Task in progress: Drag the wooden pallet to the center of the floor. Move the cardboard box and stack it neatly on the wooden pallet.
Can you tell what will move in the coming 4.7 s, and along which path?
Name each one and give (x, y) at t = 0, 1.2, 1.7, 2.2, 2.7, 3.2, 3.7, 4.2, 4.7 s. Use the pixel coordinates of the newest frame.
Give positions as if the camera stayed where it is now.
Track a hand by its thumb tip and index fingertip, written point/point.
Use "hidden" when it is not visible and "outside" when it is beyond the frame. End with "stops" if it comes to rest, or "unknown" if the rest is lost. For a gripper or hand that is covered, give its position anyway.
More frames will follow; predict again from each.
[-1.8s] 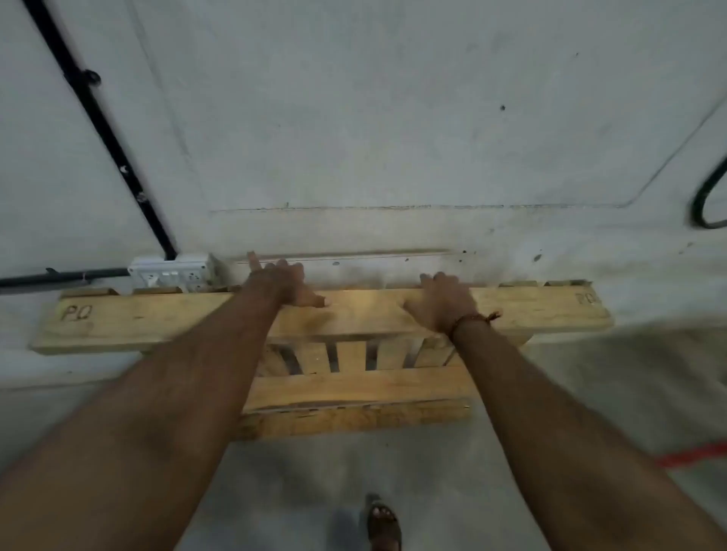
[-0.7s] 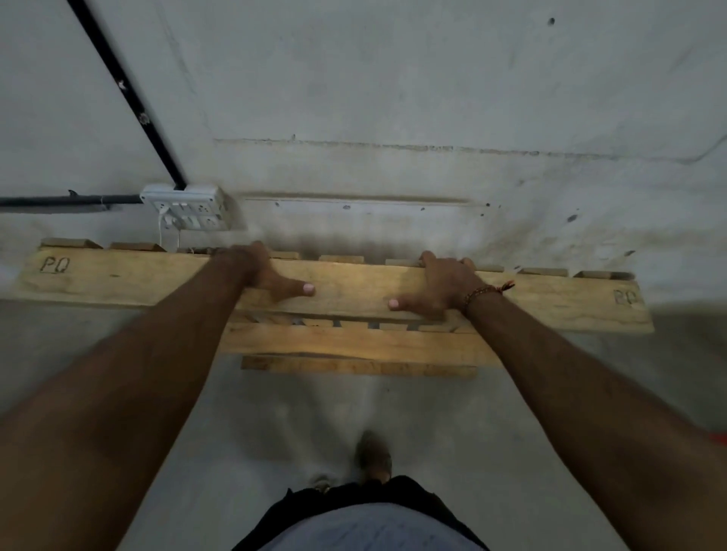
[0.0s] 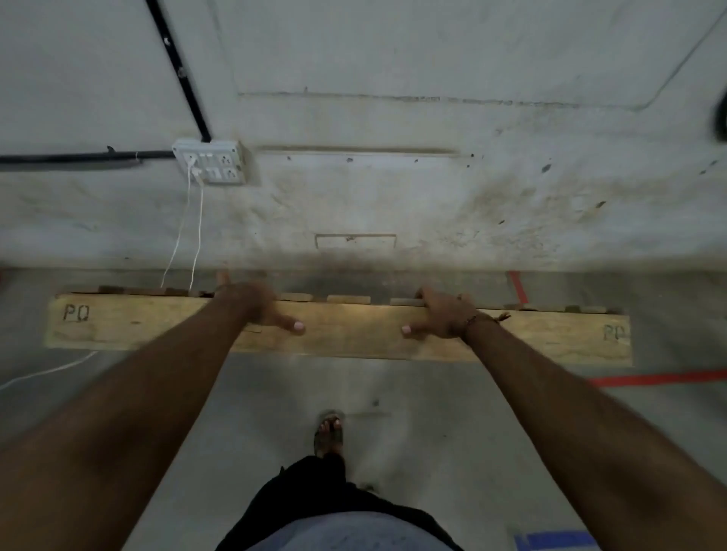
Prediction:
wooden pallet: (346, 326) outside outside outside outside outside outside stops
left hand: (310, 329)/(269, 308) outside outside outside outside outside outside outside outside
right hand: (401, 327)/(419, 302) outside outside outside outside outside outside outside outside

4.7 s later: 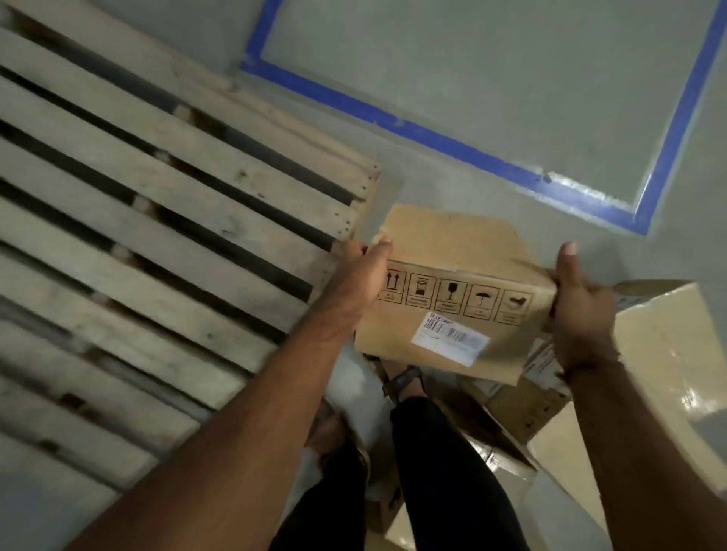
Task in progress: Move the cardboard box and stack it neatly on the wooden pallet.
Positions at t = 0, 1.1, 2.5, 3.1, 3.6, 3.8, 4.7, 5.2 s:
cardboard box with two labels: (454, 295) hidden hidden hidden hidden hidden outside outside

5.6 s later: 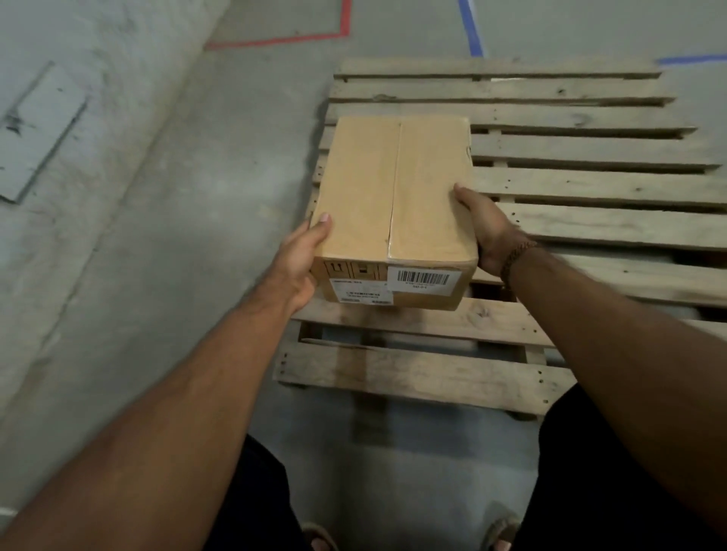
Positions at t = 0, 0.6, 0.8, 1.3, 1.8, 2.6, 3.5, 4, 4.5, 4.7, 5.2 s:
cardboard box with two labels: (395, 210) (404, 227) (403, 229) (404, 226) (394, 219) stops
left hand: (329, 220)/(338, 225) (348, 240)/(354, 239) (347, 237)/(351, 243) (370, 232)/(357, 219) (453, 159)/(418, 150) unknown
right hand: (455, 186)/(438, 200) (463, 212)/(458, 216) (463, 213)/(459, 216) (452, 215)/(470, 203) (565, 73)/(572, 83) unknown

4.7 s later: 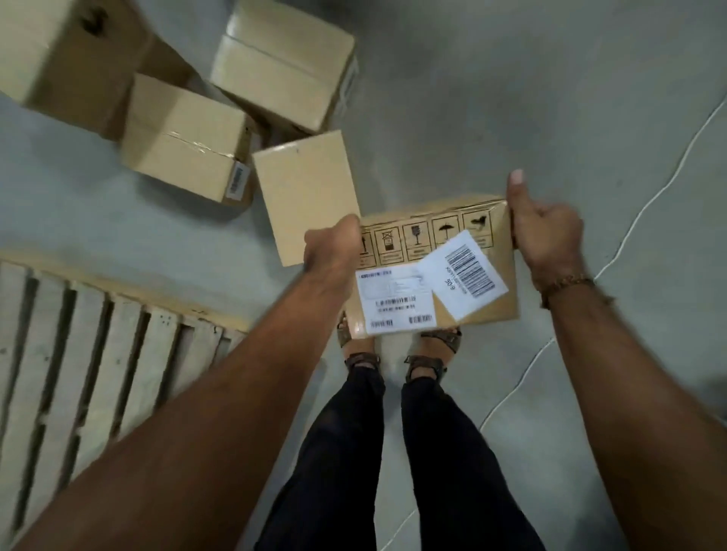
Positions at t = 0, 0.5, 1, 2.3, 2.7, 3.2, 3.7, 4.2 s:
cardboard box with two labels: (432, 267) (334, 228) outside outside (126, 487) (134, 477) (136, 481) (110, 493)
left hand: (352, 221)/(351, 235) outside unknown
right hand: (512, 171)/(520, 228) outside/(351, 123) unknown

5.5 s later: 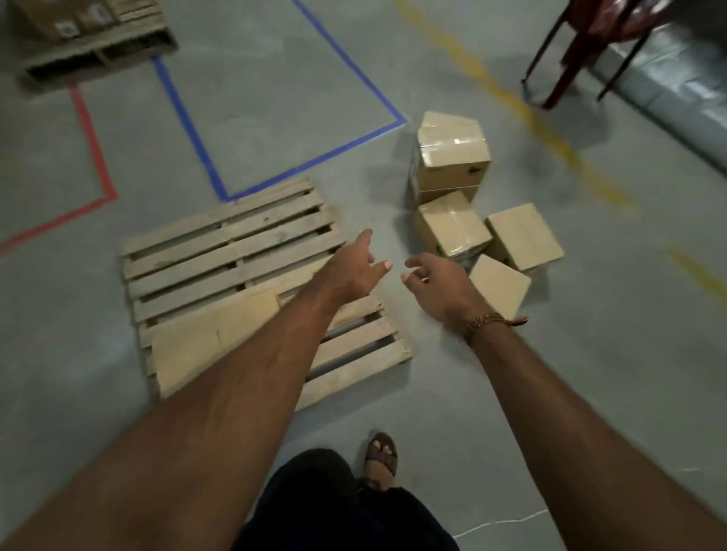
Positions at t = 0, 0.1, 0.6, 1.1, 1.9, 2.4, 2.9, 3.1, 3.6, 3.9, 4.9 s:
cardboard box with barcode label: (500, 286) (500, 286) (500, 286) (500, 286) (566, 210) (558, 90) (510, 14) outside outside outside outside
left hand: (392, 259)/(369, 226) (430, 248)/(409, 221) (506, 199)/(492, 194) (481, 283)/(464, 281) (527, 157)/(509, 177) (491, 30)/(484, 77) outside/(439, 8) outside outside outside outside
right hand: (402, 272)/(406, 261) (444, 253)/(446, 244) (537, 212)/(534, 215) (510, 293)/(524, 304) (616, 169)/(593, 202) (595, 38)/(561, 73) outside/(500, 17) outside outside outside outside

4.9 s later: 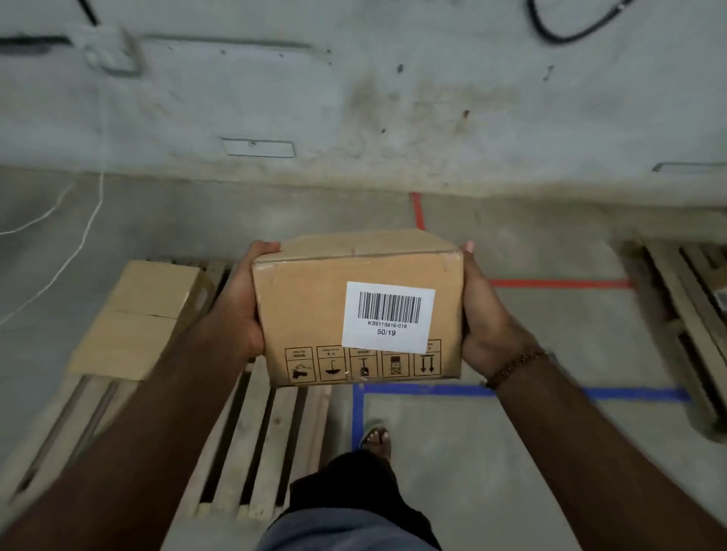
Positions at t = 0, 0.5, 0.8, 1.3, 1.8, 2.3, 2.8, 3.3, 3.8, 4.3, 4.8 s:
cardboard box with barcode label: (361, 309) (343, 182) (310, 168) (245, 222) (250, 293) (248, 299) (244, 298) stops
left hand: (283, 243)/(308, 267) (268, 173)/(289, 187) (260, 194)/(272, 197) (219, 235)/(211, 251) (245, 313)/(238, 316) (245, 324)/(238, 327) (249, 314)/(236, 322) (246, 312)/(233, 323) (243, 314)/(232, 324) (242, 314)/(232, 325) (244, 309)/(230, 318)
right hand: (470, 241)/(414, 259) (382, 103)/(363, 155) (323, 120)/(318, 141) (247, 188)/(252, 203) (261, 279)/(260, 280) (261, 287)/(262, 288) (258, 284)/(257, 286) (255, 283)/(253, 283) (254, 283)/(253, 283) (251, 283)/(255, 281) (260, 289)/(255, 285)

